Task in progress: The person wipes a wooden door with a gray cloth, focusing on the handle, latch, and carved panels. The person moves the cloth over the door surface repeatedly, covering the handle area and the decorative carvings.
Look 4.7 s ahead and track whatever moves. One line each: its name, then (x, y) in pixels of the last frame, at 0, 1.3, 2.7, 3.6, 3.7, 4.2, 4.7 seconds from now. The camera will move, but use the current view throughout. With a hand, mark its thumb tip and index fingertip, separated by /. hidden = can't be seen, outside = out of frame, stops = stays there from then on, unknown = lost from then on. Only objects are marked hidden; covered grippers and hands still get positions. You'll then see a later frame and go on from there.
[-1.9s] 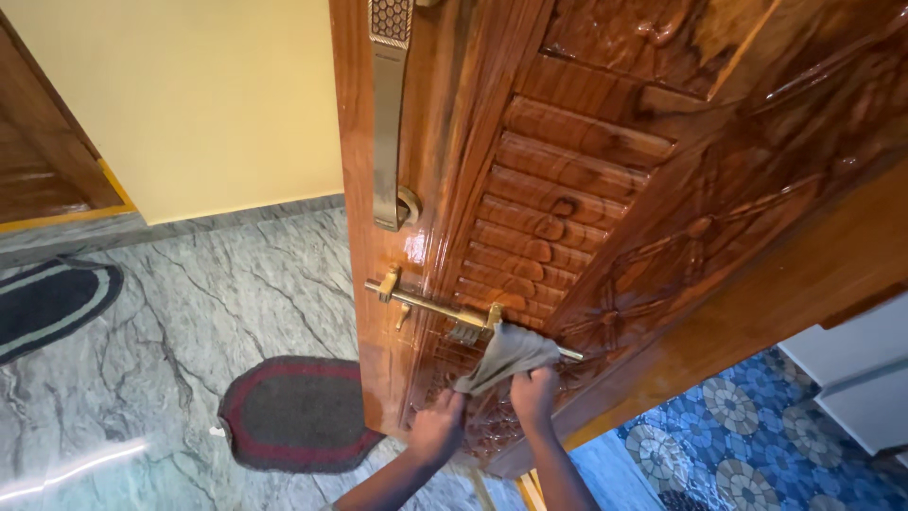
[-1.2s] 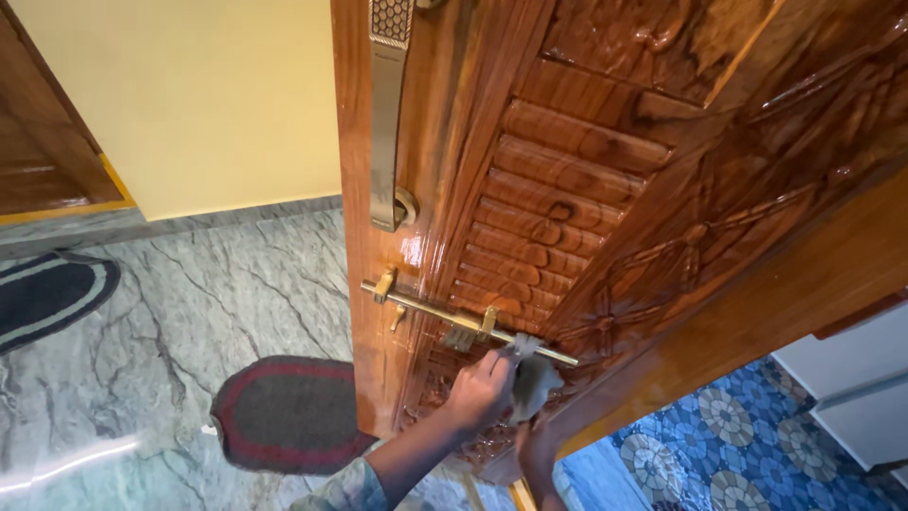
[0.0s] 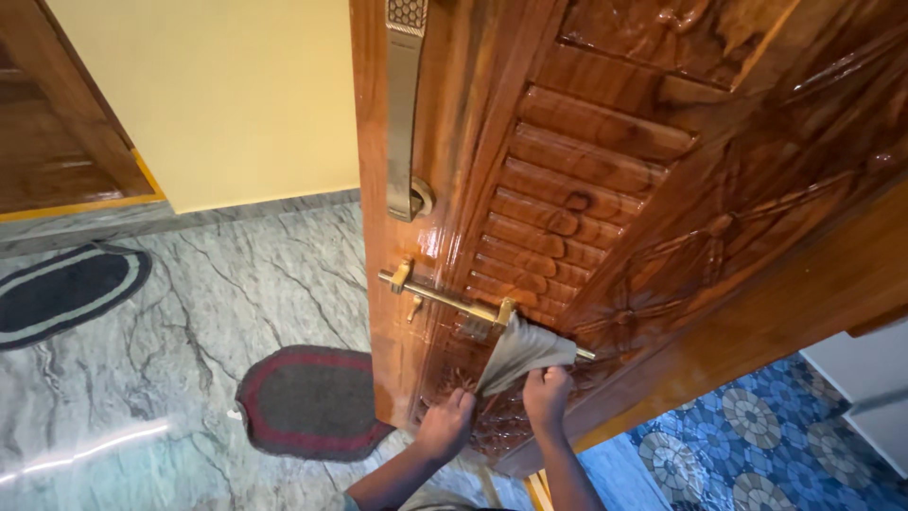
gray cloth: (522, 352) (545, 360) (548, 349) (529, 408) (496, 437) (448, 366) (468, 311)
left hand: (467, 412)/(468, 401) (546, 354)/(542, 347) (502, 395)/(500, 388) (465, 434)/(470, 417) (455, 423)/(454, 412) (429, 327)/(428, 322) (386, 321)/(387, 304)
right hand: (535, 357)/(535, 363) (524, 412)/(532, 409) (569, 362)/(570, 361) (609, 364)/(610, 356) (577, 363)/(579, 351) (460, 380)/(470, 341) (423, 301)/(419, 284)

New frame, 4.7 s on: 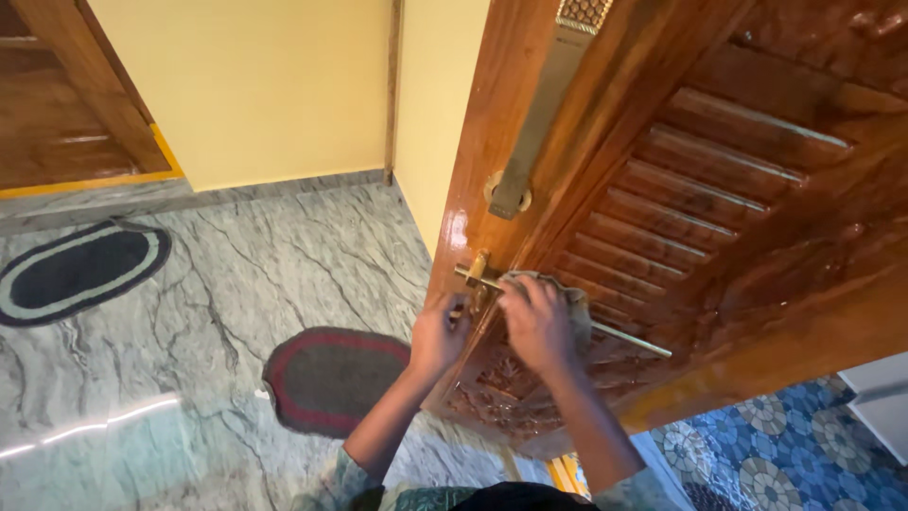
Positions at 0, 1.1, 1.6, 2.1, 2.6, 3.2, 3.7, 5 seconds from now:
gray cloth: (565, 309) (481, 315) (486, 297) (532, 320) (440, 311) (526, 330) (439, 305) (444, 276)
left hand: (465, 316)/(464, 299) (439, 353)/(430, 346) (440, 311)/(436, 308) (483, 311)/(480, 308) (387, 335)/(392, 327) (486, 310)/(486, 311) (379, 343)/(387, 327) (395, 260)/(397, 256)
right hand: (514, 298)/(511, 280) (497, 324)/(498, 296) (502, 316)/(497, 298) (526, 378)/(528, 350) (455, 309)/(466, 287) (526, 385)/(530, 368) (465, 296)/(479, 265) (479, 268)/(484, 252)

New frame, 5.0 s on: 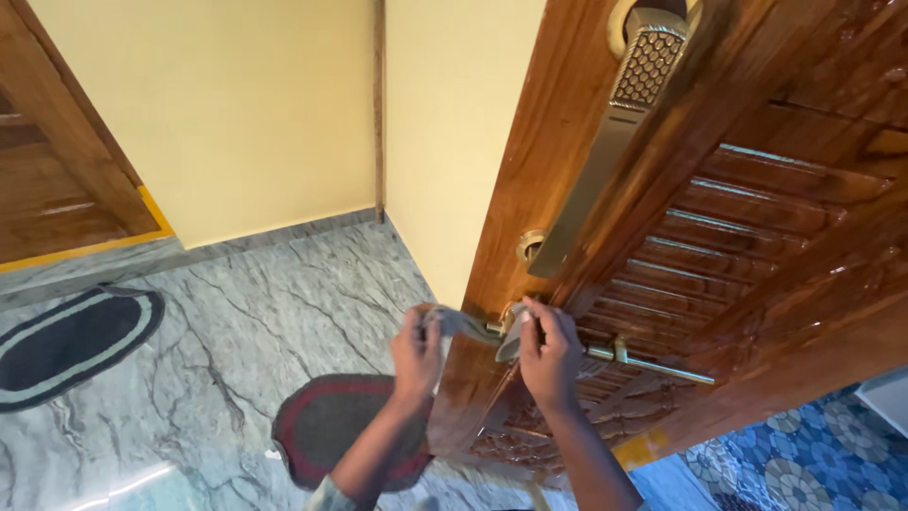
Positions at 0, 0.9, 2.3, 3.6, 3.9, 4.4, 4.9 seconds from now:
gray cloth: (490, 331) (501, 340) (521, 365) (507, 369) (507, 364) (512, 356) (505, 384)
left hand: (437, 318)/(437, 313) (471, 374)/(482, 357) (484, 368)/(481, 352) (503, 369)/(496, 351) (501, 372)/(499, 359) (508, 361)/(500, 348) (500, 387)/(498, 374)
right hand: (527, 320)/(529, 303) (510, 337)/(507, 322) (531, 375)/(531, 366) (515, 393)/(522, 357) (524, 394)/(520, 364) (514, 388)/(520, 352) (509, 405)/(505, 380)

